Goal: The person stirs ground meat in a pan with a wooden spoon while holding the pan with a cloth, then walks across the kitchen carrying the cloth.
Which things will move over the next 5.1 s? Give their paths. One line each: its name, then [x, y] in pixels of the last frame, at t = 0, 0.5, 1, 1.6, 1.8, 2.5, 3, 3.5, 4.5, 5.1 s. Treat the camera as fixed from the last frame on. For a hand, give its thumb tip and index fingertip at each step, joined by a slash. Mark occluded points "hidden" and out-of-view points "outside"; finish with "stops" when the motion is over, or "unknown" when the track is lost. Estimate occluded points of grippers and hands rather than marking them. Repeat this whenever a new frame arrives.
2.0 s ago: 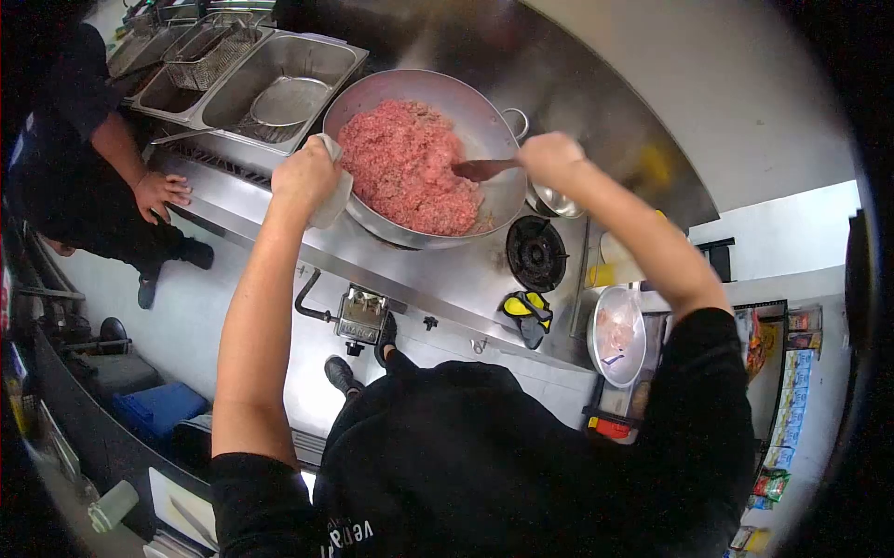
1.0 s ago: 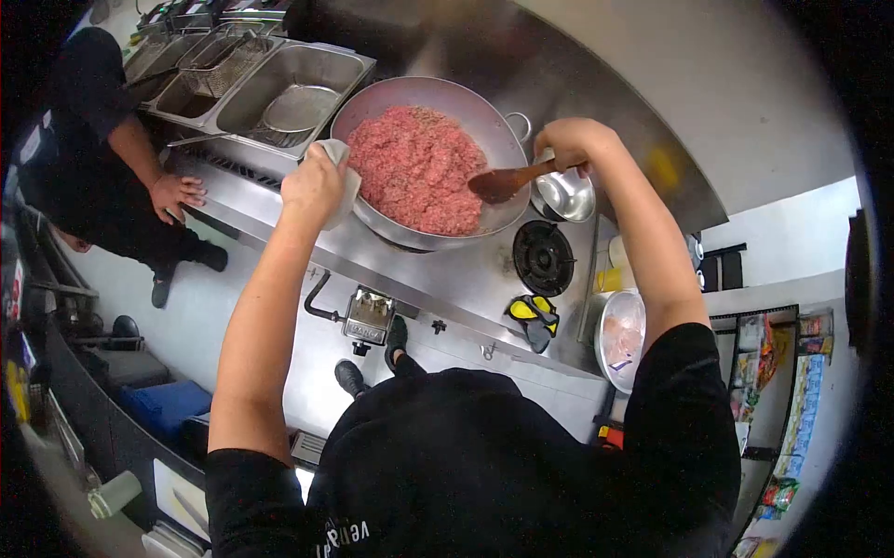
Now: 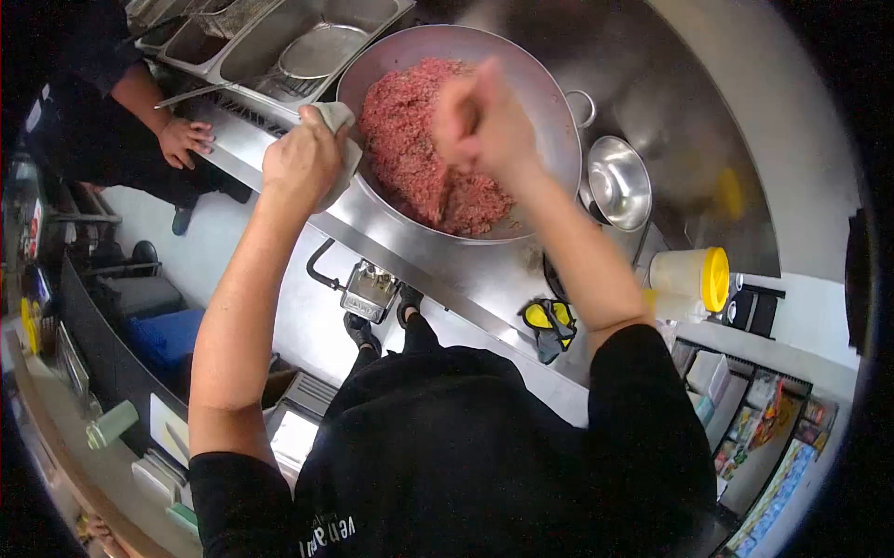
wooden spoon: [450, 165] [491, 114] [501, 113] [465, 94] [397, 112] [462, 158] [477, 216] stops
beige cloth: [339, 151] [342, 152] [342, 151] [338, 151] [339, 151] [338, 152] [287, 234] [279, 441] [357, 467] [318, 455]
left hand: [344, 123]/[307, 121] [344, 124]/[314, 124] [343, 125]/[312, 125] [337, 126]/[311, 126] [336, 127]/[311, 126] [338, 126]/[310, 125] [258, 207]/[256, 195] [279, 430]/[280, 418] [367, 462]/[352, 452] [323, 446]/[312, 440]
right hand: [501, 52]/[478, 129] [557, 6]/[526, 91] [528, 12]/[515, 88] outside/[479, 58] [413, 14]/[405, 74] [543, 87]/[499, 131] [534, 268]/[532, 241] [475, 415]/[479, 404] [521, 482]/[528, 471] [471, 478]/[476, 462]

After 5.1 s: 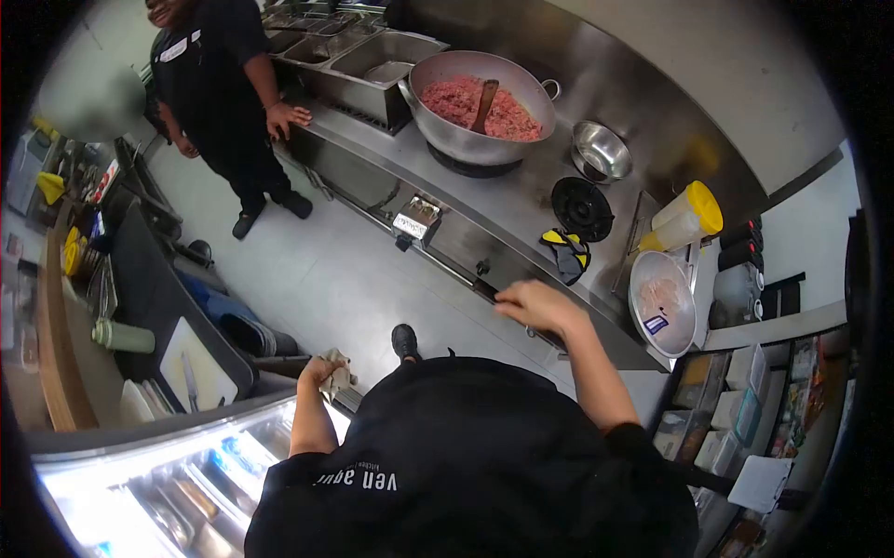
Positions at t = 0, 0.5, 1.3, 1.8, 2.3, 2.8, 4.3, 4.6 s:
wooden spoon: [485, 106] [497, 99] [514, 90] [514, 73] [520, 74] [506, 98] [513, 102] [534, 103]
beige cloth: [338, 374] [334, 129] [412, 82] stops
left hand: [347, 357]/[335, 360] [337, 113]/[328, 108] [417, 72]/[402, 71] [415, 69]/[399, 71] [414, 70]/[397, 74] [415, 73]/[399, 73] [404, 74]/[398, 74] [412, 77]/[398, 74]
right hand: [501, 301]/[505, 296] [459, 87]/[461, 85] [530, 83]/[533, 87] [533, 67]/[538, 69] [549, 68]/[553, 70] [532, 91]/[535, 94] [522, 94]/[527, 96] [543, 90]/[556, 91]

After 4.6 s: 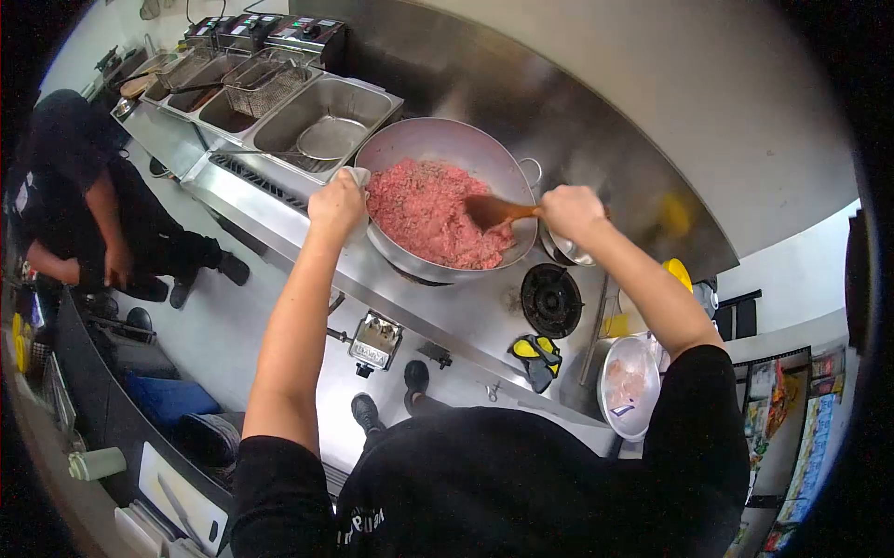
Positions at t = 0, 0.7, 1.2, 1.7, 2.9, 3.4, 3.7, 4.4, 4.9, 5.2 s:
wooden spoon: [517, 211] [533, 191] [475, 225] [459, 229] [481, 227] [481, 227] [481, 227] [466, 233] [500, 165] [475, 184]
beige cloth: [358, 193] [358, 188] [357, 198] [352, 209] [447, 479] [358, 471] [288, 392] [352, 194] stops
left hand: [362, 187]/[342, 179] [364, 185]/[344, 179] [362, 187]/[342, 180] [355, 188]/[330, 182] [436, 464]/[445, 456] [334, 467]/[346, 443] [262, 375]/[275, 354] [361, 183]/[338, 181] stops
right hand: [538, 213]/[553, 210] [540, 187]/[548, 186] [503, 243]/[508, 246] [492, 246]/[493, 228] [580, 489]/[582, 482] [545, 481]/[545, 471] [495, 464]/[497, 449] [481, 225]/[481, 226] [510, 160]/[512, 162] [494, 190]/[496, 192]

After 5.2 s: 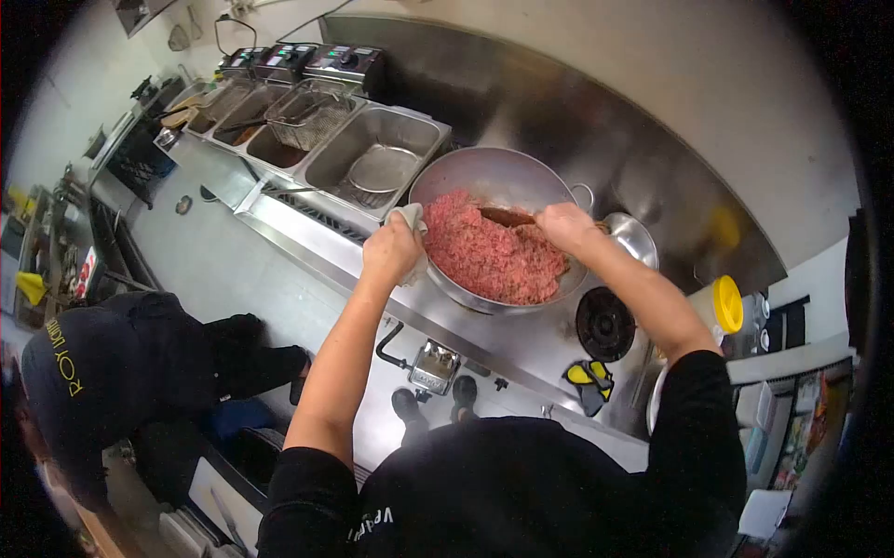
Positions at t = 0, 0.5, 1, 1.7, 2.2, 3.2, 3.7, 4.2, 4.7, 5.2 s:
wooden spoon: [528, 219] [524, 228] [530, 264] [542, 224] [498, 217] [502, 172] [520, 212] [486, 214] [505, 259] [499, 218]
right hand: [547, 225]/[550, 227] [537, 229]/[537, 230] [535, 268]/[538, 268] [566, 175]/[535, 198] [512, 162]/[505, 197] [504, 112]/[500, 155] [529, 145]/[526, 188] [525, 157]/[512, 190] [520, 267]/[519, 270] [521, 230]/[520, 224]

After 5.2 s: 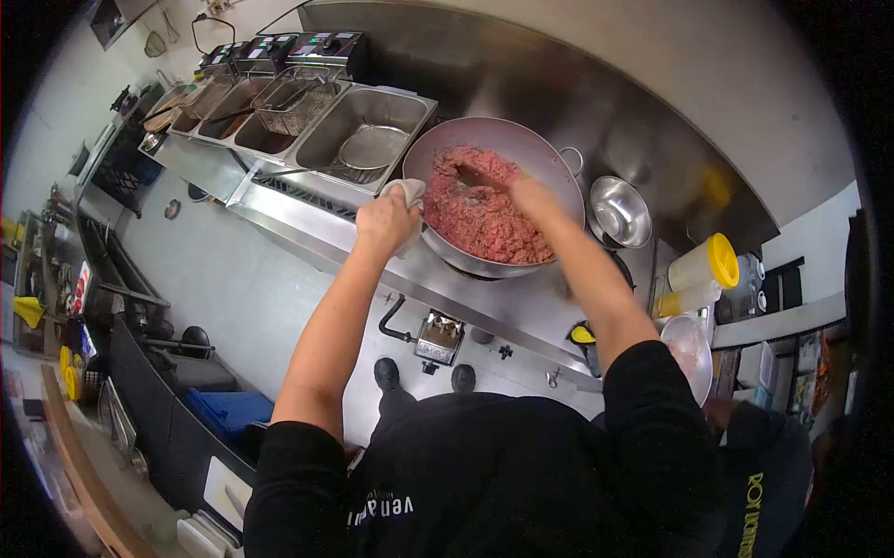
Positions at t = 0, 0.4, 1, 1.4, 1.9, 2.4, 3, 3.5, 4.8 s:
wooden spoon: [492, 183] [476, 252] [502, 189] [521, 240] [493, 184] [489, 183] [509, 192] [538, 199] [521, 229]
right hand: [514, 193]/[513, 188] [496, 252]/[497, 247] [529, 206]/[532, 207] [556, 251]/[548, 235] [523, 176]/[529, 179] [513, 193]/[519, 194] [525, 195]/[532, 196] [552, 198]/[566, 198] [538, 232]/[541, 232]

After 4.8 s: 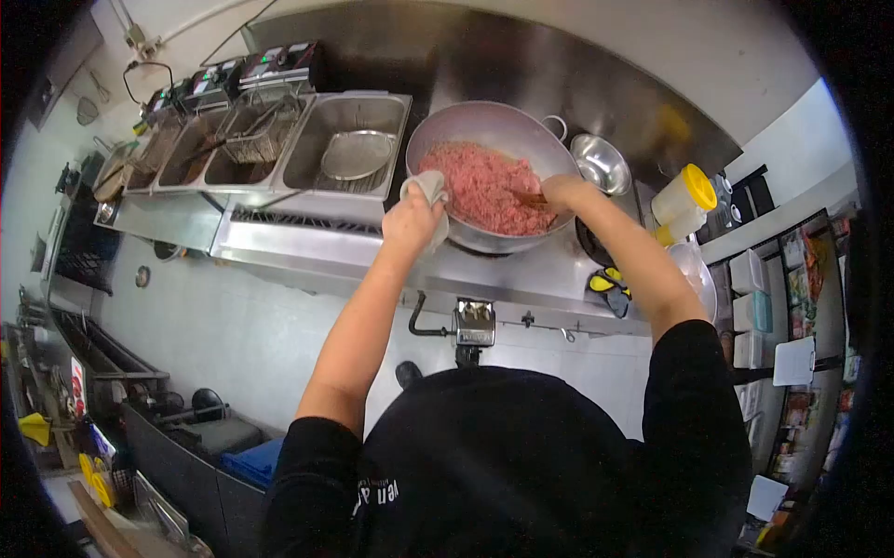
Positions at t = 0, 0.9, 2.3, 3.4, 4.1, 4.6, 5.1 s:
wooden spoon: [538, 201] [498, 185] [515, 214] hidden hidden hidden hidden
beige cloth: [430, 204] [427, 201] [364, 294] [88, 354] [60, 349] [42, 310] [40, 314]
left hand: [439, 200]/[413, 188] [438, 200]/[409, 188] [360, 279]/[342, 272] [82, 351]/[88, 351] [53, 351]/[62, 351] [37, 311]/[43, 309] [36, 318]/[40, 314]
right hand: [554, 200]/[556, 199] [513, 188]/[515, 188] [544, 235]/[548, 221] [99, 288]/[102, 281] [54, 287]/[56, 285] [49, 261]/[51, 260] [33, 279]/[34, 279]

